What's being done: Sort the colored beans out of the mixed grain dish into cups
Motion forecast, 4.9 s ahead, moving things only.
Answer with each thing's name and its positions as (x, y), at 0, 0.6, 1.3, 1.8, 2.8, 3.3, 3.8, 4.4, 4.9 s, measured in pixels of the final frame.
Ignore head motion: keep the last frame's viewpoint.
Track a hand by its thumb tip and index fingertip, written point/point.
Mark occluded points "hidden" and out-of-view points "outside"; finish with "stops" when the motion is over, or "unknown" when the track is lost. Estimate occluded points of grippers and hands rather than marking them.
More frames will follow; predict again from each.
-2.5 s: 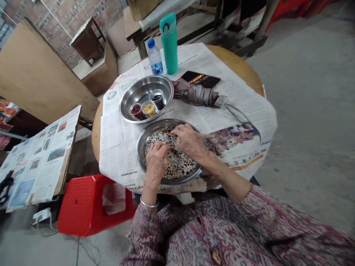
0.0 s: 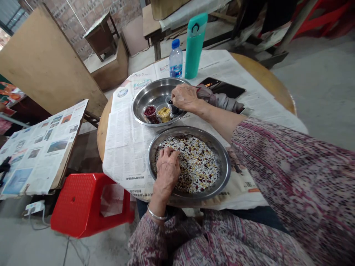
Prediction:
left hand: (176, 156)/(181, 154) (178, 156)/(181, 156) (169, 154)/(175, 151) (183, 174)/(180, 161) (173, 155)/(178, 154) (181, 167)/(181, 160) (178, 147)/(178, 139) (184, 176)/(181, 165) (171, 147)/(176, 144)
right hand: (175, 99)/(172, 100) (189, 159)/(188, 163) (186, 157)/(183, 160) (183, 155)/(181, 152) (187, 145)/(180, 147) (189, 158)/(185, 157) (188, 147)/(185, 143) (193, 165)/(189, 157) (190, 141)/(182, 141)

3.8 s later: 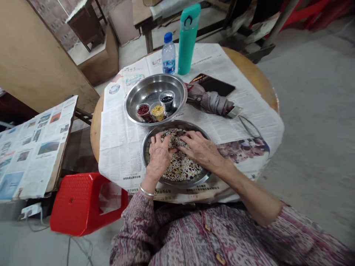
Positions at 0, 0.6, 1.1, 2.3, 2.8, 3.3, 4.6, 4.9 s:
left hand: (172, 146)/(172, 138) (179, 174)/(176, 164) (165, 146)/(170, 143) (169, 150)/(168, 142) (180, 173)/(181, 171) (163, 152)/(166, 148) (161, 157)/(164, 156) (162, 157)/(164, 156)
right hand: (181, 146)/(179, 141) (187, 163)/(183, 155) (183, 140)/(176, 140) (179, 142)/(174, 140) (184, 168)/(180, 170) (181, 144)/(177, 137) (172, 159)/(166, 160) (157, 130)/(154, 131)

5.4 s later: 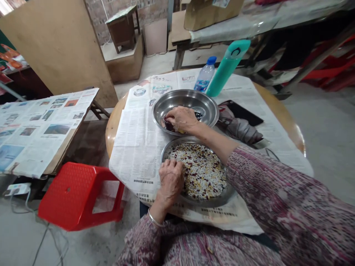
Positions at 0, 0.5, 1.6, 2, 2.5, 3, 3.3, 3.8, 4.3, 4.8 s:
left hand: (181, 167)/(182, 167) (181, 167)/(182, 168) (184, 167)/(183, 163) (183, 167)/(185, 168) (193, 177)/(188, 170) (175, 163)/(181, 158) (181, 165)/(183, 161) (178, 166)/(184, 164) (177, 166)/(183, 162) (180, 165)/(182, 162)
right hand: (168, 119)/(165, 119) (168, 118)/(166, 119) (193, 164)/(188, 164) (192, 171)/(186, 170) (202, 174)/(195, 172) (180, 168)/(177, 164) (198, 166)/(190, 166) (195, 172)/(187, 169) (203, 164)/(195, 161) (194, 176)/(183, 175)

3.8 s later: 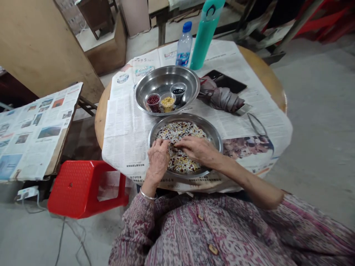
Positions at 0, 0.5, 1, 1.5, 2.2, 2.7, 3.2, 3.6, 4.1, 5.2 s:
left hand: (164, 146)/(170, 144) (164, 147)/(169, 142) (166, 145)/(169, 143) (182, 144)/(180, 131) (189, 159)/(192, 157) (174, 149)/(173, 138) (189, 138)/(193, 138) (173, 137)/(176, 136) (195, 145)/(200, 139) (186, 140)/(187, 131)
right hand: (181, 149)/(174, 148) (187, 140)/(180, 140) (180, 153)/(169, 154) (200, 147)/(192, 147) (197, 148)/(193, 151) (195, 147)/(190, 142) (205, 144)/(195, 133) (200, 144)/(193, 139) (206, 144)/(197, 135) (203, 145)/(193, 138)

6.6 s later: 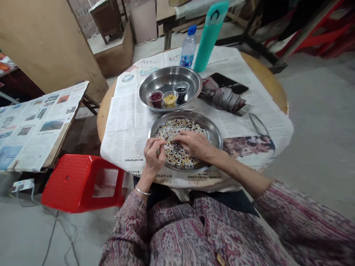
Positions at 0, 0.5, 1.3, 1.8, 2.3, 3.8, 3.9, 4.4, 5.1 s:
right hand: (180, 141)/(172, 143) (163, 153)/(159, 147) (174, 145)/(171, 147) (193, 141)/(186, 137) (167, 147)/(163, 149) (177, 135)/(170, 137) (174, 133)/(170, 135) (173, 96)/(170, 98) (167, 96)/(167, 100)

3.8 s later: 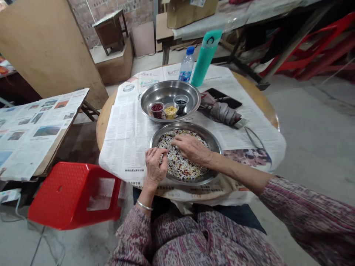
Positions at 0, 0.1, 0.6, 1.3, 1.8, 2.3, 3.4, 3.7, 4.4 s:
right hand: (179, 146)/(172, 147) (176, 143)/(171, 145) (174, 108)/(172, 109) (169, 107)/(169, 110) (181, 169)/(180, 172) (181, 155)/(178, 151) (177, 169)/(173, 169) (186, 149)/(181, 151) (167, 155)/(162, 154)

